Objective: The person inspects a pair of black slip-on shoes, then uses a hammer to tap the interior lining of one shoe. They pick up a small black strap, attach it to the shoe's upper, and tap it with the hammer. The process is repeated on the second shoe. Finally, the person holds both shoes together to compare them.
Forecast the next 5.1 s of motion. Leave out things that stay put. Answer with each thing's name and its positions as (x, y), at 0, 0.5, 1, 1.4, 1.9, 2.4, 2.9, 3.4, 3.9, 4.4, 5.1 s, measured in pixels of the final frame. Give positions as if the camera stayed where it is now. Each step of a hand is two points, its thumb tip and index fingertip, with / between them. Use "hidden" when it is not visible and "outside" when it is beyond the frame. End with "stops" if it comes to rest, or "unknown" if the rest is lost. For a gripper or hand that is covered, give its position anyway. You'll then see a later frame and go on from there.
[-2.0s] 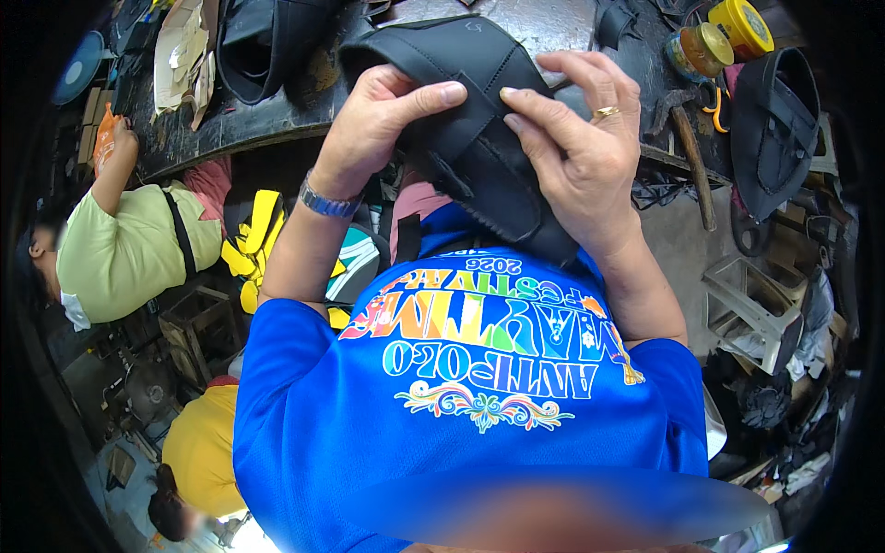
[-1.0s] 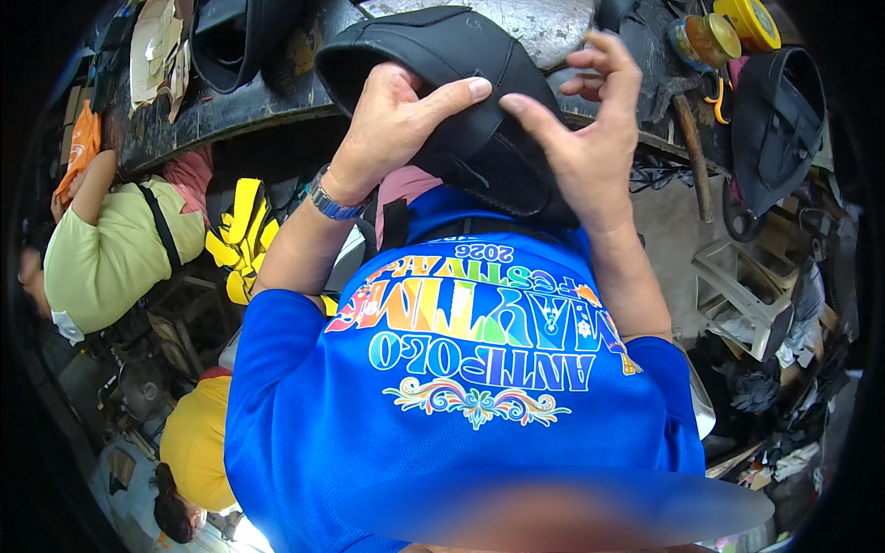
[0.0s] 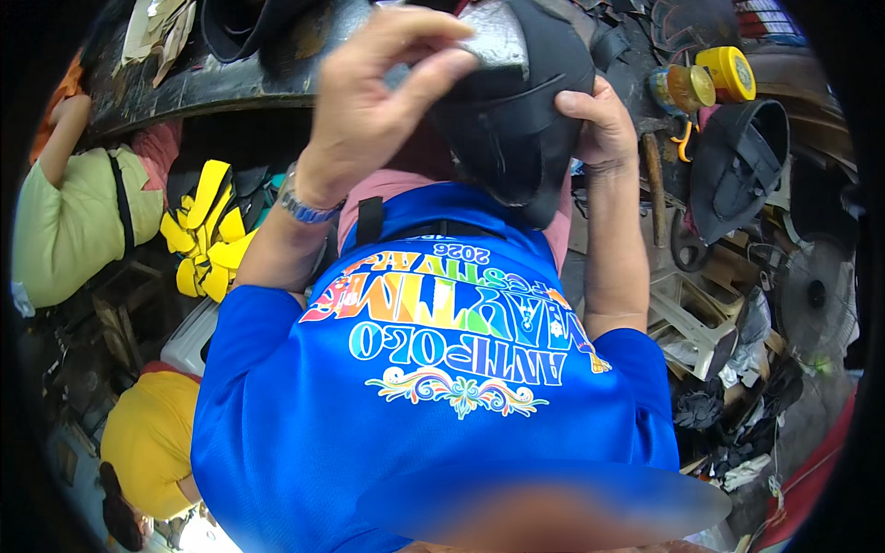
black tasseled loafer upper: (509, 108) (512, 106) (496, 111) (504, 113) (506, 120) (502, 120) (503, 119) (502, 117) (508, 116) (533, 121) (752, 263)
left hand: (458, 70)/(454, 38) (455, 101)/(475, 78) (433, 81)/(453, 69) (438, 69)/(465, 71) (465, 78)/(488, 80) (475, 96)/(495, 84) (474, 91)/(493, 85) (486, 102)/(493, 88) (457, 83)/(485, 80) (466, 98)/(500, 86) (723, 146)/(702, 137)
right hand: (556, 100)/(535, 72) (591, 118)/(564, 84) (573, 111)/(550, 92) (571, 112)/(545, 96) (584, 119)/(613, 95) (525, 146)/(523, 114) (511, 151)/(527, 132) (504, 143)/(511, 135) (569, 127)/(640, 93) (596, 169)/(570, 120) (768, 299)/(782, 284)

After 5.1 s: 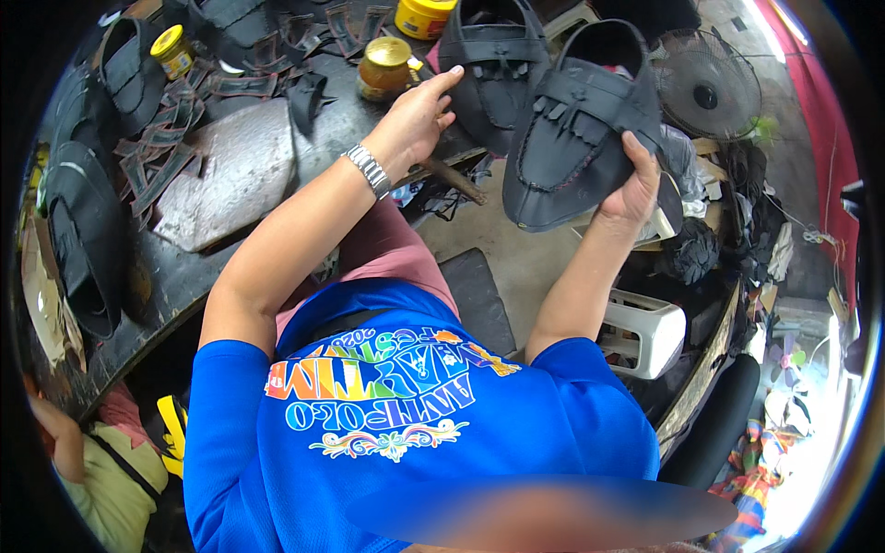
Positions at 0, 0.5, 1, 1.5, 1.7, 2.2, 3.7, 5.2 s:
black tasseled loafer upper: (581, 124) (579, 139) (601, 171) (382, 179) (378, 183) (368, 185) stops
black tasseled loafer upper: (495, 66) (492, 71) (419, 106) (285, 200) (285, 205) (281, 213) (259, 222) (259, 225)
left hand: (459, 70)/(450, 78) (488, 60)/(486, 67) (423, 149)/(430, 116) (297, 258)/(301, 231) (298, 260)/(302, 233) (296, 267)/(299, 242) (298, 298)/(299, 272) (290, 293)/(294, 269)
right hand: (624, 136)/(628, 109) (627, 146)/(615, 122) (620, 203)/(642, 168) (381, 216)/(381, 181) (376, 220)/(376, 188) (367, 231)/(363, 206) (357, 240)/(350, 227) (362, 249)/(354, 232)

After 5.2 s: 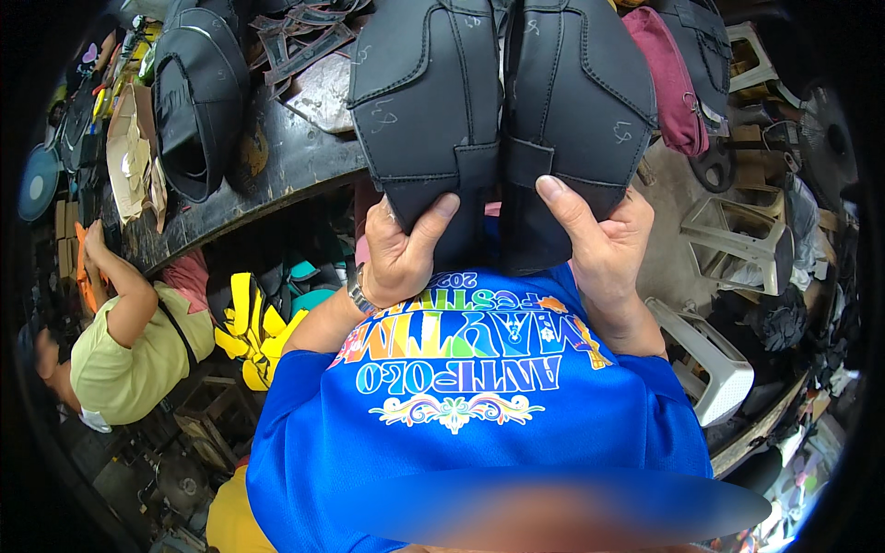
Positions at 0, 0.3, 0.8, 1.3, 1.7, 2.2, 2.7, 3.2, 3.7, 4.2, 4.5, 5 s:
black tasseled loafer upper: (571, 122) (570, 121) (565, 114) (561, 114) (559, 111) (556, 110) (553, 111) (556, 112) (545, 120) (538, 130) (528, 123) (527, 116)
black tasseled loafer upper: (429, 122) (430, 123) (425, 116) (418, 122) (413, 117) (420, 117) (416, 119) (400, 121) (380, 129) (386, 145) stops
left hand: (445, 203)/(456, 179) (455, 205)/(467, 181) (444, 211)/(455, 186) (444, 223)/(450, 193) (439, 217)/(450, 190) (438, 204)/(449, 177) (436, 210)/(445, 183) (426, 226)/(428, 200) (419, 233)/(417, 214) (416, 233)/(425, 188) (414, 225)/(427, 202) (422, 228)/(431, 195)
right hand: (549, 184)/(544, 164) (536, 186)/(533, 167) (539, 185)/(531, 172) (534, 190)/(527, 178) (531, 186)/(525, 167) (530, 179)/(526, 161) (525, 183)/(518, 171) (521, 200)/(517, 182) (512, 211)/(508, 186) (507, 214)/(505, 199) (506, 213)/(503, 196) (517, 208)/(512, 191)

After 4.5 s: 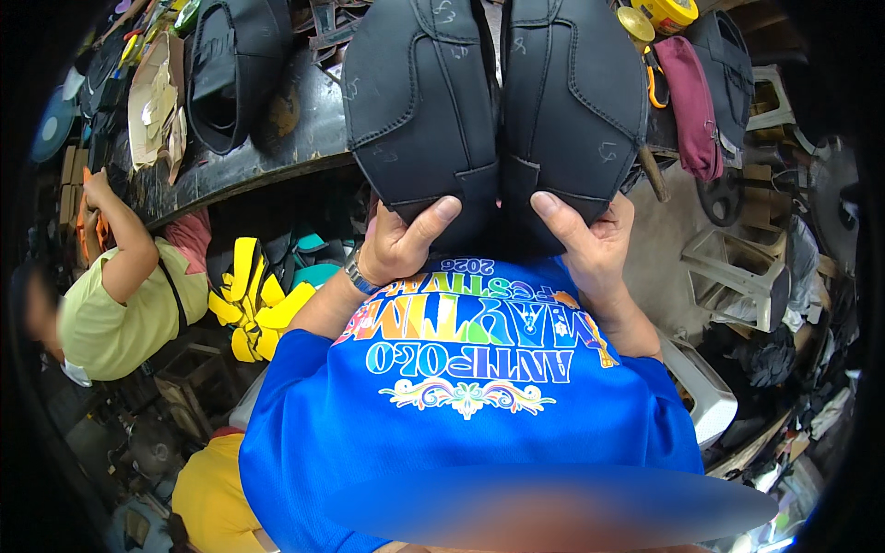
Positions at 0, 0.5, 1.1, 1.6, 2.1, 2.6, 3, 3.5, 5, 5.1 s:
black tasseled loafer upper: (570, 122) (567, 115) (557, 113) (558, 107) (681, 155) (650, 158) (654, 159) (741, 197) (713, 59) (713, 59)
black tasseled loafer upper: (425, 122) (431, 122) (429, 122) (435, 111) (448, 132) (463, 125) (467, 125) (579, 90) (478, 115) (476, 112)
left hand: (445, 203)/(459, 183) (453, 205)/(466, 175) (449, 185)/(466, 159) (443, 170)/(453, 136) (364, 106)/(413, 88) (375, 108)/(440, 94) (386, 106)/(449, 96) (517, 49)/(552, 44) (445, 94)/(465, 79) (451, 110)/(466, 84)
right hand: (539, 201)/(537, 185) (549, 198)/(545, 182) (518, 209)/(517, 192) (526, 196)/(523, 167) (746, 198)/(733, 164) (718, 188)/(702, 154) (713, 187)/(698, 156) (770, 252)/(768, 210) (537, 119)/(542, 80) (509, 124)/(508, 82)

